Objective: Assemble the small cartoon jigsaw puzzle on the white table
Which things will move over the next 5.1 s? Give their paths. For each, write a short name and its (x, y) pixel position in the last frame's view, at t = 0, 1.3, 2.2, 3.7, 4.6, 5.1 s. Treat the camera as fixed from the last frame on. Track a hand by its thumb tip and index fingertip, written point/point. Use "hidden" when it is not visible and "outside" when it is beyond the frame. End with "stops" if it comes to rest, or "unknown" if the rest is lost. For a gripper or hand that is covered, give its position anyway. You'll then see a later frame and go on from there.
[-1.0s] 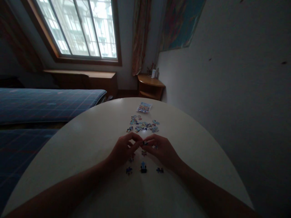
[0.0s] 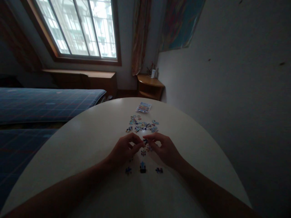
dark blue puzzle piece: (145, 142) (144, 142) (147, 150) (146, 149) (144, 150) (138, 162)
left hand: (142, 144)/(141, 144) (141, 143)/(143, 141) (142, 149)/(144, 150) (142, 147)/(143, 148) (144, 154)/(143, 149) (130, 157)/(133, 147)
right hand: (148, 141)/(143, 138) (147, 143)/(145, 141) (149, 155)/(150, 152) (148, 154)/(149, 150) (144, 146)/(145, 143) (139, 158)/(138, 157)

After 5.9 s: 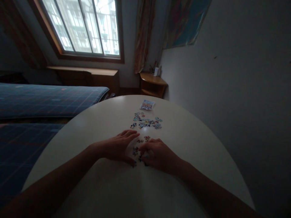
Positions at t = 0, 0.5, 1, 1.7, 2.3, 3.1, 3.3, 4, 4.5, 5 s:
black and tan edge puzzle piece: (133, 126) (133, 126) (133, 126) (133, 126) (133, 126) (133, 126) (133, 126) (133, 126) (133, 126) (138, 134)
left hand: (133, 165)/(140, 136) (132, 162)/(139, 135) (132, 161)/(140, 135) (139, 155)/(140, 134) (139, 156)/(140, 132) (135, 152)/(140, 136) (133, 142)/(137, 132) (128, 128)/(129, 124) (132, 128)/(133, 127) (137, 133)/(138, 133)
right hand: (144, 159)/(140, 152) (142, 163)/(141, 155) (142, 161)/(141, 159) (149, 162)/(147, 156) (148, 165)/(148, 159) (142, 161)/(140, 154) (141, 161)/(140, 155) (162, 131)/(160, 129) (161, 132)/(160, 129) (152, 135)/(150, 136)

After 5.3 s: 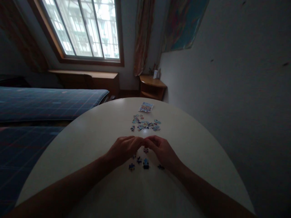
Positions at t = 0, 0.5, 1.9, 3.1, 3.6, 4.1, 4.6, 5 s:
black and tan edge puzzle piece: (143, 142) (147, 145) (142, 168) stops
pale blue puzzle piece: hidden hidden hidden (139, 126) (140, 125) (141, 123) (146, 129) (143, 131)
left hand: (142, 143)/(142, 143) (143, 148)/(146, 144) (140, 169)/(135, 171) (140, 129)/(139, 126) (139, 127)/(139, 126) (139, 126)/(141, 123) (147, 131)/(145, 130) (140, 131)/(142, 131)
right hand: (144, 139)/(143, 141) (146, 146)/(150, 142) (150, 171)/(147, 168) (152, 156)/(151, 153) (154, 150)/(153, 149) (150, 139)/(149, 136) (149, 134)/(148, 132) (149, 134)/(146, 132)

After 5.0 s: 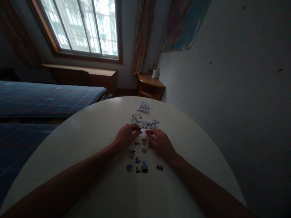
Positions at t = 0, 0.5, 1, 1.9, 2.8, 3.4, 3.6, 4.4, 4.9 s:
light blue puzzle piece: hidden hidden hidden (141, 123) (140, 121) (137, 123) (139, 126) (139, 132) (139, 132)
left hand: (139, 131)/(140, 131) (137, 132)/(139, 131) (139, 133)/(141, 132) (132, 128)/(134, 127) (132, 128)/(135, 126) (135, 124)/(135, 123) (136, 126)/(138, 125) (137, 132)/(140, 133) (137, 131)/(139, 132)
right hand: (148, 135)/(145, 132) (148, 137)/(147, 131) (145, 142)/(142, 135) (146, 140)/(143, 134) (142, 122)/(141, 122) (137, 122)/(137, 123) (140, 127)/(139, 127) (143, 134)/(141, 132) (143, 134)/(141, 133)

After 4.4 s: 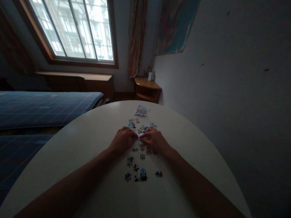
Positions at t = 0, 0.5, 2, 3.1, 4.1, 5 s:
blue and white cartoon puzzle piece: hidden hidden (131, 132) (144, 142) (144, 143) (141, 159)
left hand: (135, 137)/(137, 138) (135, 137)/(137, 137) (128, 131)/(129, 131) (144, 147)/(145, 143) (143, 144)/(144, 142) (138, 159)/(139, 160)
right hand: (141, 139)/(139, 137) (141, 139)/(139, 138) (159, 134)/(157, 132) (145, 142)/(144, 140) (143, 147)/(144, 143) (144, 161)/(142, 161)

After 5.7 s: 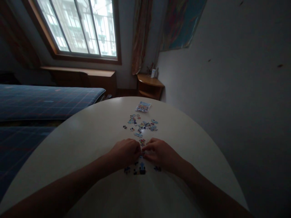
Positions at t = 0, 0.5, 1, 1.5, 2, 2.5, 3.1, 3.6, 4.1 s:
black and white patterned puzzle piece: (132, 129) (132, 129) (132, 129) (132, 129) hidden hidden (133, 129) (134, 129) (143, 133)
left hand: (137, 152)/(136, 155) (137, 153)/(139, 153) (138, 152)/(138, 156) (139, 152)/(139, 155) (134, 136)/(138, 135) (134, 136)/(142, 133) (133, 131)/(134, 131) (132, 130)/(133, 131) (142, 131)/(142, 133)
right hand: (145, 156)/(140, 151) (145, 156)/(140, 152) (145, 157)/(140, 154) (146, 157)/(142, 154) (145, 157)/(142, 154) (147, 140)/(146, 139) (149, 138)/(148, 137) (149, 138)/(148, 138) (145, 140)/(145, 130)

